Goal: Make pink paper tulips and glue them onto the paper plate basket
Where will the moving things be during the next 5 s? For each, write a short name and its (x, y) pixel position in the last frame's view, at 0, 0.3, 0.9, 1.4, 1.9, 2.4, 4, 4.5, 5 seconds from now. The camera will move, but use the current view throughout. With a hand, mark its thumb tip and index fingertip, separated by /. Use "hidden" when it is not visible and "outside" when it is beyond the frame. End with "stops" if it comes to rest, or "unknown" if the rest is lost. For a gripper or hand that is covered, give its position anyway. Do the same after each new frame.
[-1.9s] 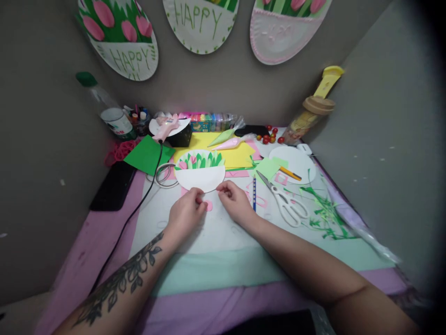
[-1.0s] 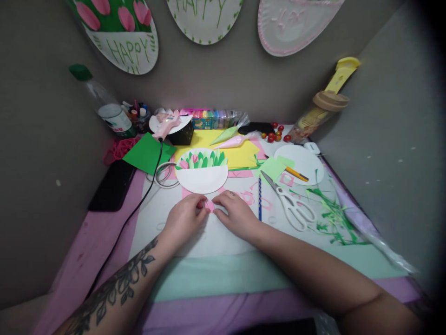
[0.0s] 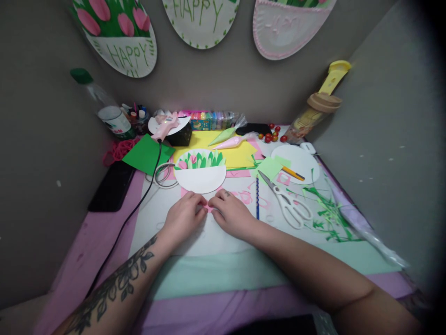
small pink paper tulip piece: (208, 207) (208, 206) (212, 199) (231, 192) (236, 190) (227, 177) (221, 169) stops
white-handled scissors: (286, 199) (286, 199) (286, 199) (286, 199) (286, 199) (281, 194) hidden (238, 196) (239, 196)
left hand: (203, 208)/(206, 206) (205, 207)/(204, 211) (213, 200)/(210, 199) (236, 194)/(229, 200) (237, 189)/(234, 195) (227, 180)/(226, 187) (222, 164)/(216, 162) stops
right hand: (215, 210)/(210, 209) (215, 205)/(212, 204) (213, 202)/(215, 206) (236, 191)/(237, 194) (240, 189)/(240, 192) (284, 199)/(282, 199) unknown

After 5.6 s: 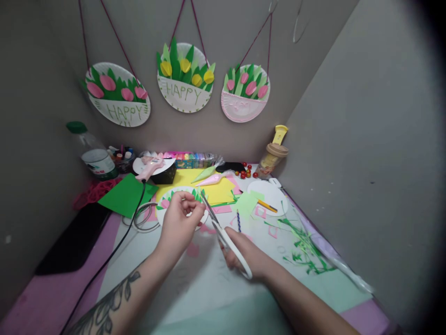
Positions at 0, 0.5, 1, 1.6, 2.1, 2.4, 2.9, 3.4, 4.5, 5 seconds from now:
white-handled scissors: (224, 234) (224, 233) (224, 234) (225, 234) (225, 234) (225, 234) (226, 234) (226, 234) (231, 235) (253, 212)
left hand: (205, 203)/(193, 200) (206, 202)/(199, 201) (210, 207)/(207, 215) (210, 207)/(207, 216) (210, 206)/(207, 216) (211, 209)/(210, 217) (211, 209)/(208, 219) (212, 212)/(210, 221) (211, 218)/(206, 227) (207, 217)/(206, 222)
right hand: (226, 259)/(225, 249) (229, 258)/(225, 247) (229, 260)/(225, 247) (232, 262)/(225, 248) (231, 259)/(227, 248) (230, 262)/(225, 248) (233, 260)/(227, 248) (234, 262)/(227, 247) (241, 259)/(238, 247) (256, 226)/(260, 224)

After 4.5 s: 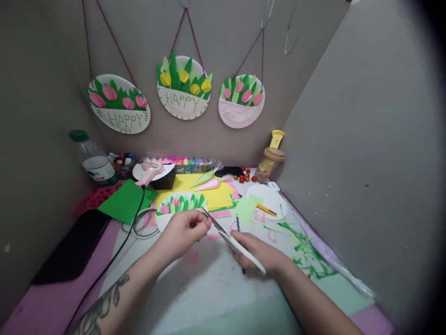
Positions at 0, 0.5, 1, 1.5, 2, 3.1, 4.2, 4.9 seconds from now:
small pink paper tulip piece: (209, 220) (208, 219) (212, 225) (207, 238) (193, 237) (186, 247) (188, 256) (190, 257)
white-handled scissors: (231, 240) (252, 217) (264, 232) (267, 236) stops
left hand: (210, 223)/(206, 232) (207, 222)/(205, 227) (217, 228)/(211, 229) (213, 245)/(211, 244) (196, 243)/(195, 247) (186, 250)/(186, 254) (182, 251)/(181, 260) (183, 251)/(185, 258)
right hand: (241, 265)/(238, 253) (255, 231)/(260, 229) (271, 238)/(269, 235) (208, 236)/(209, 239) (200, 237)/(193, 236) (204, 249)/(199, 254) (199, 255)/(195, 260) (202, 257)/(194, 260)

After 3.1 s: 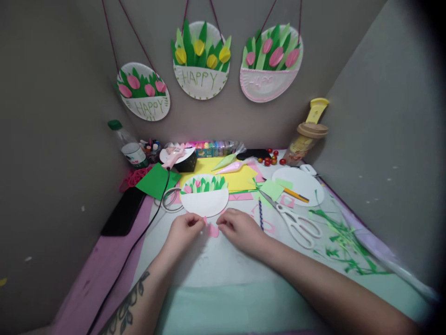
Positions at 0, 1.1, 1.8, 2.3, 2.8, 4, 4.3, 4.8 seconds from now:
small pink paper tulip piece: (206, 221) (208, 230) (210, 231) stops
thin white tape roll: (174, 199) (174, 199) (174, 199) (174, 199) (172, 200) (219, 210) stops
left hand: (206, 223)/(206, 227) (202, 224)/(202, 232) (203, 225)/(205, 231) (200, 224)/(202, 230) (172, 213)/(176, 213) (211, 222)/(217, 219) stops
right hand: (222, 225)/(218, 228) (218, 230)/(214, 234) (221, 232)/(213, 233) (221, 232)/(213, 233) (221, 232)/(212, 233) (228, 213)/(225, 200) (232, 210)/(228, 207) (231, 209)/(228, 208)

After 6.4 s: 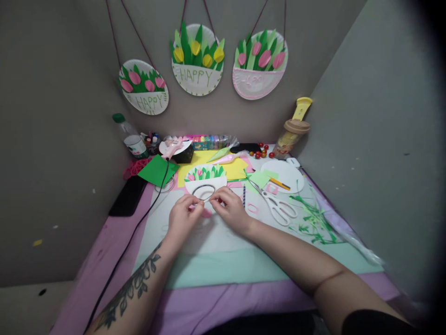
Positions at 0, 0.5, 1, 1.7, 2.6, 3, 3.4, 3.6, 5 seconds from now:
thin white tape roll: (203, 195) (203, 196) (170, 182) (175, 192) stops
left hand: (201, 203)/(202, 208) (204, 204)/(207, 207) (178, 194)/(180, 196) (201, 212)/(203, 211) (205, 207)/(206, 209) (211, 205)/(209, 216) (207, 205)/(209, 210) stops
right hand: (213, 200)/(211, 204) (212, 202)/(210, 205) (215, 208)/(211, 211) (217, 202)/(216, 205) (214, 206)/(213, 200) (217, 209)/(211, 211) (212, 206)/(213, 207) stops

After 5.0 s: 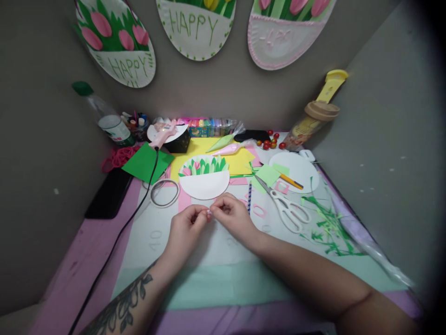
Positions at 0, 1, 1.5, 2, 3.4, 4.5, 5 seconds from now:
right hand: (213, 209)/(214, 212) (213, 211)/(213, 212) (215, 212)/(215, 215) (216, 209)/(215, 209) (231, 192)/(226, 189) (216, 206)/(213, 206) (218, 207)/(215, 209)

